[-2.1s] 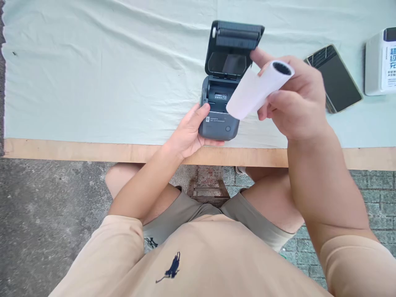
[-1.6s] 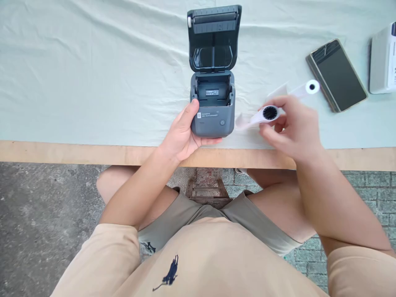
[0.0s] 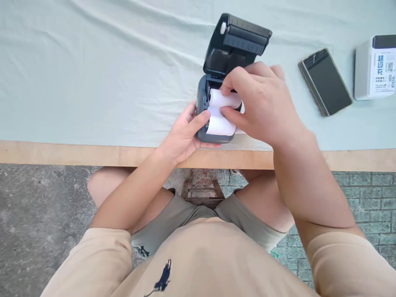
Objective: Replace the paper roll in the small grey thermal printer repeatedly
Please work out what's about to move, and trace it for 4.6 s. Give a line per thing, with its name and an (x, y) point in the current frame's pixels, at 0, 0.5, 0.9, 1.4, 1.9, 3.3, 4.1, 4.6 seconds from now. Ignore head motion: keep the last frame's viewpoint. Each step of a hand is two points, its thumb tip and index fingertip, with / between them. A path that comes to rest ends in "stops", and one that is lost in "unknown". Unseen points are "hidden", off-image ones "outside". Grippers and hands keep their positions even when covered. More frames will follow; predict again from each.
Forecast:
small grey thermal printer: (217, 103) (222, 103) (222, 110) (224, 111) (223, 109) (224, 111) (218, 106) (221, 106)
paper roll with narrow core: (224, 101) (223, 103) (222, 128) (224, 131) (219, 132) (231, 104) (297, 95) (297, 95)
left hand: (216, 103)/(213, 103) (225, 120)/(213, 106) (227, 125)/(213, 109) (208, 100)/(219, 106) (201, 100)/(221, 102) (215, 107)/(217, 114) (198, 98)/(217, 106) (208, 104)/(214, 112)
right hand: (229, 107)/(223, 102) (301, 27)/(279, 22) (236, 77)/(243, 85) (228, 117)/(217, 89) (229, 129)/(213, 88) (242, 111)/(225, 106) (283, 117)/(301, 85) (261, 125)/(256, 118)

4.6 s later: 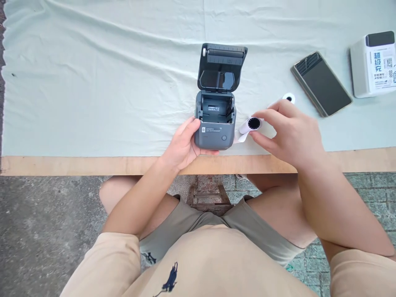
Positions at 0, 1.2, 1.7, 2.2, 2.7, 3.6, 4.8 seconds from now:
paper roll with wide black core: (249, 126) (262, 111) (263, 126) (305, 119) (246, 141) (225, 111) (219, 135)
left hand: (202, 114)/(210, 120) (200, 112)/(211, 116) (201, 110)/(212, 116) (198, 109)/(212, 114) (205, 110)/(210, 119) (211, 115)/(213, 116) (221, 132)/(207, 119)
right hand: (256, 129)/(251, 123) (260, 122)/(265, 111) (269, 136)/(270, 124) (295, 124)/(299, 109) (240, 144)/(229, 116) (219, 116)/(220, 108) (221, 104)/(220, 93)

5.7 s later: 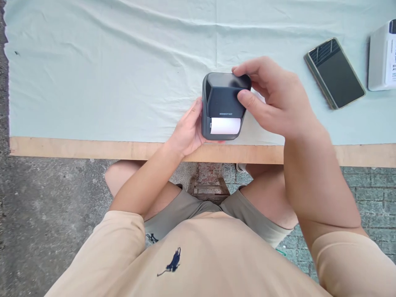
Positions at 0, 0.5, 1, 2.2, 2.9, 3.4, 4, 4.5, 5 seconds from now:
small grey thermal printer: (225, 106) (222, 104) (220, 98) (218, 92) (214, 93) (217, 93) (224, 105) (219, 96) (219, 96)
paper roll with wide black core: (225, 125) (221, 122) (223, 99) hidden hidden hidden hidden (307, 85) (307, 85)
paper roll with narrow core: (279, 93) (279, 93) (279, 93) (279, 93) (281, 94) (277, 95) (281, 94) (233, 125) (231, 106)
left hand: (202, 93)/(219, 98) (198, 89)/(215, 94) (200, 92)/(213, 92) (203, 91)/(216, 95) (200, 91)/(211, 89) (208, 97)/(213, 94) (217, 110)/(202, 121) (211, 115)/(210, 95) (230, 124)/(213, 98)
right hand: (233, 99)/(225, 85) (229, 110)/(219, 77) (233, 96)/(225, 94) unknown

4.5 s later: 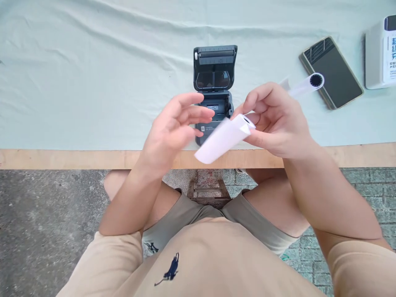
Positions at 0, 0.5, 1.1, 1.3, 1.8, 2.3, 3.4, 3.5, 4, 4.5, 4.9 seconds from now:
paper roll with narrow core: (228, 136) (225, 116) (230, 105) (233, 97) (259, 94) (251, 100) (191, 119) (192, 122) (219, 172) (224, 105) (215, 102)
left hand: (203, 126)/(203, 102) (225, 133)/(207, 104) (218, 117)/(200, 102) (212, 110)/(191, 104) (236, 146)/(216, 123) (226, 136)/(204, 139) (198, 146)/(185, 90) (199, 146)/(185, 93) (217, 191)/(226, 147) (215, 127)/(221, 122) (210, 133)/(204, 141)
right hand: (224, 146)/(240, 116) (228, 95)/(220, 96) (209, 134)/(218, 89) (213, 125)/(224, 85) (253, 111)/(243, 71) (242, 115)/(223, 85) (213, 143)/(219, 98) (216, 143)/(216, 102) (227, 155)/(217, 163) (224, 114)/(221, 107) (216, 110)/(219, 100)

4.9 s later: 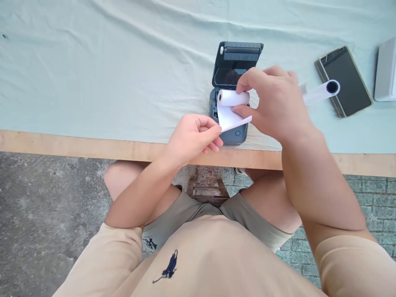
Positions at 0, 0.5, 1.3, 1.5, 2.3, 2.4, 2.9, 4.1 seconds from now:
small grey thermal printer: (230, 107) (230, 107) (229, 112) (229, 113) (233, 103) (229, 101) (230, 95) (232, 99)
paper roll with narrow core: (233, 98) (226, 105) (232, 122) (232, 122) (234, 122) (236, 113) (239, 110) (238, 92)
left hand: (224, 129)/(218, 137) (208, 110)/(206, 123) (221, 126)/(207, 113) (222, 109)/(208, 113) (219, 94)/(211, 92) (209, 85)/(221, 85) (194, 89)/(215, 82) (200, 97)/(224, 95)
right hand: (230, 108)/(234, 98) (232, 118)/(229, 126) (240, 84)/(238, 85) (232, 107)/(236, 97) (230, 110)/(244, 76) (239, 103)/(249, 76) (240, 103)/(245, 87) (254, 140)/(256, 153)

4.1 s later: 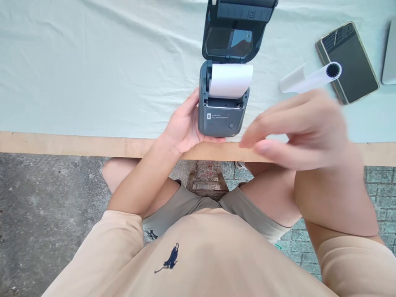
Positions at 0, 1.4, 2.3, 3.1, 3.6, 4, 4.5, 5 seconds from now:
paper roll with wide black core: (321, 78) (321, 78) (319, 75) (297, 51) (368, 49) (264, 100) (235, 96) (229, 99)
paper roll with narrow core: (230, 81) (273, 100) (277, 100) stops
left hand: (191, 88)/(217, 86) (190, 88)/(215, 88) (191, 85)/(217, 84) (194, 86)/(226, 91) (196, 85)/(223, 89) (199, 83)/(222, 86) (204, 87)/(219, 85) (204, 87)/(220, 86)
right hand: (237, 132)/(247, 146) (253, 103)/(269, 94) (303, 96)/(316, 66) (291, 76)/(295, 30) (380, 23)/(295, 15) (266, 113)/(243, 70) (236, 101)/(232, 97) (236, 101)/(225, 103)

